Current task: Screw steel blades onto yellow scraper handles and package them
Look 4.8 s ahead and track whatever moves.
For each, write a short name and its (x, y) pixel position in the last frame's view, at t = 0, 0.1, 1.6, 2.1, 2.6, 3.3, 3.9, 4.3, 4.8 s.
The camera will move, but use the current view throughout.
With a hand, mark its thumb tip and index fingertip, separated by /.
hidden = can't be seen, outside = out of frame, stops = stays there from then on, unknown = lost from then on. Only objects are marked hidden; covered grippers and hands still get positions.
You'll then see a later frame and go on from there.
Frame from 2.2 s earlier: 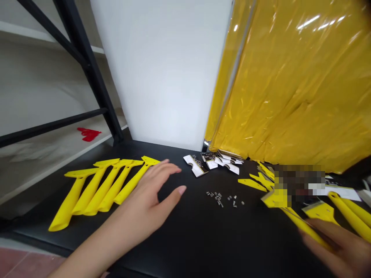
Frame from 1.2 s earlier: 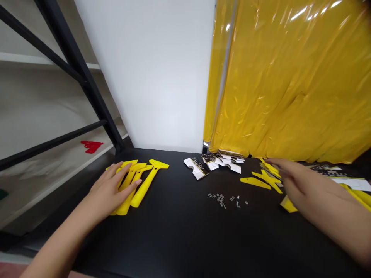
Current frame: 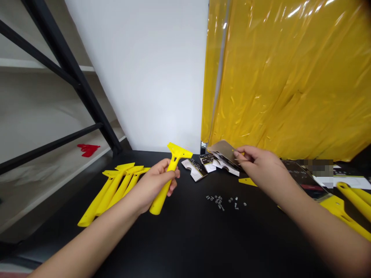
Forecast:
yellow scraper with blade: (347, 219) (347, 219) (347, 219) (322, 183) (295, 143) (240, 177) (247, 181) (250, 178) (238, 178)
yellow scraper handle: (168, 178) (174, 178) (143, 194) stops
folded cardboard packaging card: (225, 154) (226, 156) (223, 199) (210, 191) (206, 189) (211, 195) (221, 206) (227, 207) (218, 203)
thin metal screwdriver: (246, 161) (250, 164) (277, 230) (311, 197) (357, 153) (281, 189) (282, 209) (292, 190) (294, 176)
left hand: (183, 172)/(177, 173) (189, 168)/(182, 173) (216, 189)/(221, 198) (204, 181)/(206, 192) (204, 181)/(207, 183) (209, 187)/(216, 185) (210, 200)/(216, 182) (223, 224)/(231, 187) (219, 209)/(221, 201)
right hand: (236, 154)/(236, 158) (239, 158)/(238, 162) (262, 194)/(250, 174) unknown

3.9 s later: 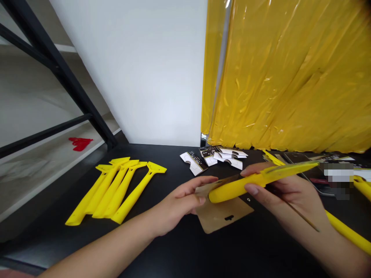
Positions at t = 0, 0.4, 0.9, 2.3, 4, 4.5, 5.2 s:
yellow scraper with blade: (343, 229) (343, 229) (343, 229) (343, 229) (343, 229) (343, 229) (237, 229)
yellow scraper with blade: (258, 181) (263, 177) (246, 178) (189, 226) hidden hidden outside
folded cardboard packaging card: (223, 207) (232, 210) (223, 206) (214, 192) hidden hidden (364, 189)
thin metal screwdriver: (300, 215) (316, 193) (321, 174) hidden hidden hidden hidden
left hand: (210, 200)/(217, 179) (226, 231)/(235, 186) (221, 212)/(223, 201) (212, 190)/(209, 195) (213, 194)/(222, 198) (212, 194)/(221, 198) (215, 209)/(226, 193)
right hand: (243, 186)/(243, 178) (256, 176)/(254, 169) (278, 156)/(268, 175) (228, 186)/(232, 192) unknown

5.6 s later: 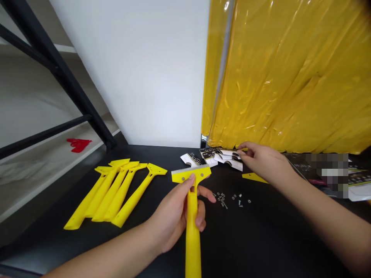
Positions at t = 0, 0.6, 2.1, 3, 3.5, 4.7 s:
yellow scraper with blade: (193, 220) (187, 221) (210, 233) (226, 186) (250, 159) (244, 190)
folded cardboard packaging card: (231, 151) (232, 145) (230, 236) (217, 199) (226, 198) (214, 215)
thin metal screwdriver: hidden hidden (260, 178) (319, 155) (362, 164) (358, 226)
left hand: (194, 174)/(213, 200) (199, 178)/(206, 187) (206, 184)/(216, 203) (194, 174)/(204, 180) (199, 182)/(209, 178) (200, 176)/(203, 185)
right hand: (237, 153)/(236, 152) (246, 148)/(244, 145) (230, 186)/(232, 195) (265, 152)/(265, 163) (299, 143)/(300, 146) (282, 173)/(277, 181)

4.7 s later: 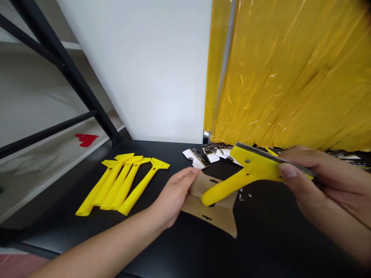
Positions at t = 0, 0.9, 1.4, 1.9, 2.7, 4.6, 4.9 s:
yellow scraper with blade: (241, 179) (228, 186) (206, 203) (194, 209) (194, 210) outside outside
yellow scraper handle: (141, 186) (141, 186) (141, 186) (141, 186) (141, 186) (141, 186) (149, 167)
folded cardboard packaging card: (212, 203) (230, 204) (221, 190) (215, 181) (215, 180) (370, 214) (370, 214)
thin metal screwdriver: (351, 213) (290, 158) (268, 164) (258, 173) hidden hidden (231, 157)
left hand: (201, 169)/(204, 178) (226, 223)/(225, 189) (218, 191)/(219, 187) (212, 179)/(211, 178) (212, 181)/(214, 198) (188, 182)/(186, 175) (159, 167)/(148, 174)
right hand: (280, 165)/(275, 172) (249, 156)/(247, 162) (236, 163)/(232, 169) (234, 168)/(227, 183) (223, 179)/(225, 182) (295, 150)/(298, 153) (242, 162)/(235, 161)

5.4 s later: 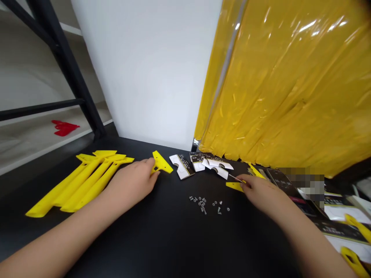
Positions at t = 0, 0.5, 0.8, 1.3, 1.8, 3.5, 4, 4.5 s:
yellow scraper handle: (152, 171) (161, 220) (162, 219) (160, 217) (160, 217) stops
yellow clamp plate: (235, 186) (243, 203) (225, 214) (209, 237) stops
steel blade: hidden hidden hidden hidden hidden (255, 190) (251, 183) (247, 170)
thin metal screwdriver: (237, 178) (233, 184) hidden hidden hidden (255, 181) (252, 178) hidden
left hand: (158, 171)/(153, 174) (191, 204)/(187, 200) (190, 189)/(187, 196) (188, 189)/(183, 198) (187, 187)/(183, 197) (189, 191)/(182, 202) stops
right hand: (243, 184)/(236, 181) (235, 193)/(242, 196) (219, 202)/(228, 210) (217, 196)/(216, 204) (220, 198)/(211, 198) (255, 187)/(260, 190) (251, 186)/(253, 183) (247, 173)/(249, 181)

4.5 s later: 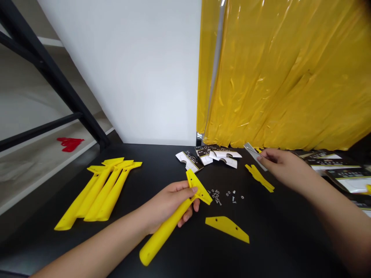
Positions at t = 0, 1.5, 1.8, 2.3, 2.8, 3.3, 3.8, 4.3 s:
yellow scraper handle: (174, 218) (170, 226) (169, 225) (167, 224) (167, 224) (166, 223) (166, 227) (165, 232)
yellow clamp plate: (228, 228) (228, 228) (228, 228) (219, 235) (227, 240) (228, 252) (210, 176) (202, 189)
steel blade: (256, 156) (199, 191) (198, 189) (195, 187) (196, 188) (193, 184) (194, 186) (194, 189)
thin metal screwdriver: hidden hidden hidden (216, 229) (217, 225) (209, 226) (229, 179) hidden
left hand: (201, 188)/(196, 199) (200, 186)/(199, 203) (198, 182)/(197, 200) (196, 182)/(195, 199) (197, 183)/(197, 202) (193, 178)/(192, 196) (193, 179)/(195, 195) (197, 185)/(200, 199)
right hand: (255, 159)/(258, 166) (230, 174)/(227, 181) (245, 164)/(240, 165) (231, 244)/(228, 234) (221, 230)/(214, 226) (222, 246)/(222, 240) (218, 188)/(222, 186) (208, 194)/(213, 205)

